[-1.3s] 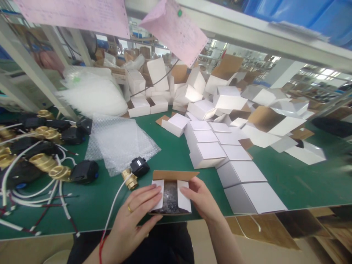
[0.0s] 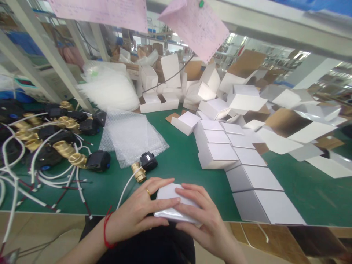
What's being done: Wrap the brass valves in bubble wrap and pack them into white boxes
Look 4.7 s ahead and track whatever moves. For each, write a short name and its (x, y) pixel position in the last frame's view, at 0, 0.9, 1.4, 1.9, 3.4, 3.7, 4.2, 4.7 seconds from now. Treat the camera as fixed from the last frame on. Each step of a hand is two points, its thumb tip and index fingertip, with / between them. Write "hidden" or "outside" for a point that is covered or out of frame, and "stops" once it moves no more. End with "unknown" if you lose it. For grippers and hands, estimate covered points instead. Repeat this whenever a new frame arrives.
white cardboard box: (175, 203) (176, 204) (197, 200) (224, 174) stops
white cardboard box: (185, 122) (185, 122) (185, 122) (185, 122) (178, 139) (182, 138) stops
brass valve with black actuator and white cable: (144, 166) (144, 166) (144, 166) (144, 166) (146, 164) (154, 181) (160, 189) (146, 186)
left hand: (166, 221)/(180, 201) (165, 216)/(170, 189) (186, 214)/(183, 182) (166, 202)/(172, 188) (152, 169)/(148, 154) (157, 184)/(153, 172) (153, 198)/(154, 181) (142, 195)/(140, 177)
right hand: (180, 222)/(173, 207) (173, 221)/(181, 195) (186, 223)/(187, 206) (215, 176)/(213, 167) (179, 151)/(177, 146) (167, 185)/(172, 173) (151, 202)/(163, 176) (146, 201)/(153, 181)

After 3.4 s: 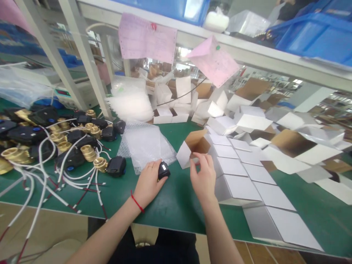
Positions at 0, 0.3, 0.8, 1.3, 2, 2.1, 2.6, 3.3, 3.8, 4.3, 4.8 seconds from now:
brass valve with black actuator and white cable: (161, 172) (169, 189) (176, 197) (163, 192) (166, 216) (166, 216) (164, 210) (156, 194) (150, 188) (143, 185) (156, 188)
left hand: (165, 177)/(163, 162) (171, 192)/(168, 180) (168, 206)/(171, 189) (159, 201)/(156, 184) (163, 225)/(172, 201) (163, 224)/(172, 201) (162, 223)/(170, 195) (156, 185)/(157, 183) (144, 181)/(154, 180) (141, 183)/(153, 178) (149, 181)/(155, 174)
right hand: (194, 162)/(192, 157) (182, 194)/(185, 183) (168, 210)/(178, 185) (163, 208)/(170, 188) (169, 222)/(168, 201) (169, 222)/(168, 200) (166, 218)/(166, 200) (165, 199)/(161, 200) (167, 198)/(163, 204) (173, 197)/(167, 205) (164, 205)/(161, 211)

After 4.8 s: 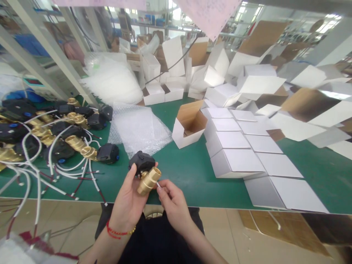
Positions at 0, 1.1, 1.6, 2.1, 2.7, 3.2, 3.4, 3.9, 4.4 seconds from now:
brass valve with black actuator and white cable: (145, 172) hidden hidden (141, 183) (147, 181) (148, 182) stops

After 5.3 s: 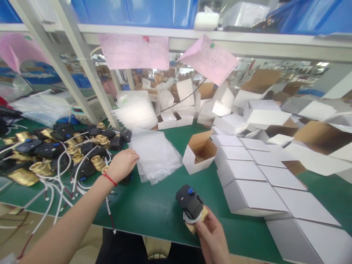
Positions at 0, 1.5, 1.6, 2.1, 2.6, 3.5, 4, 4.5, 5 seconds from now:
white cardboard box: (199, 155) (199, 155) (199, 155) (199, 155) (199, 155) (199, 155) (199, 155) (199, 185) (193, 188)
brass valve with black actuator and white cable: (192, 208) (181, 204) (181, 204) (180, 202) (183, 201) (190, 216) (224, 217) (253, 230) (186, 194)
bubble wrap sheet: (155, 155) (189, 225) (192, 227) (195, 226) (195, 208) (191, 216) (220, 218) (248, 228) (187, 195)
left hand: (142, 162)/(137, 163) outside/(195, 239) (172, 238)/(181, 217) (174, 227)/(185, 226) (177, 214)/(177, 219) (194, 214)/(188, 210) (207, 185)/(209, 169) (191, 199)/(189, 204) (180, 214)/(183, 213)
right hand: (196, 219)/(195, 205) (181, 208)/(180, 197) (182, 208)/(181, 197) (209, 211)/(204, 206) (199, 219)/(194, 225) (202, 224)/(200, 199) (217, 220)/(222, 209) (227, 214)/(272, 206) (191, 200)/(190, 180)

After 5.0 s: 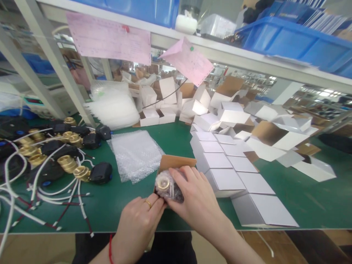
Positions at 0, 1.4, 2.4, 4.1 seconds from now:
white cardboard box: (175, 180) (166, 201) (166, 204) (217, 185)
left hand: (162, 204)/(165, 204) (144, 197)/(145, 212) (155, 220)/(163, 217) (117, 174)/(112, 160)
right hand: (173, 191)/(172, 173) (170, 219)/(164, 202) (166, 223)/(161, 205) unknown

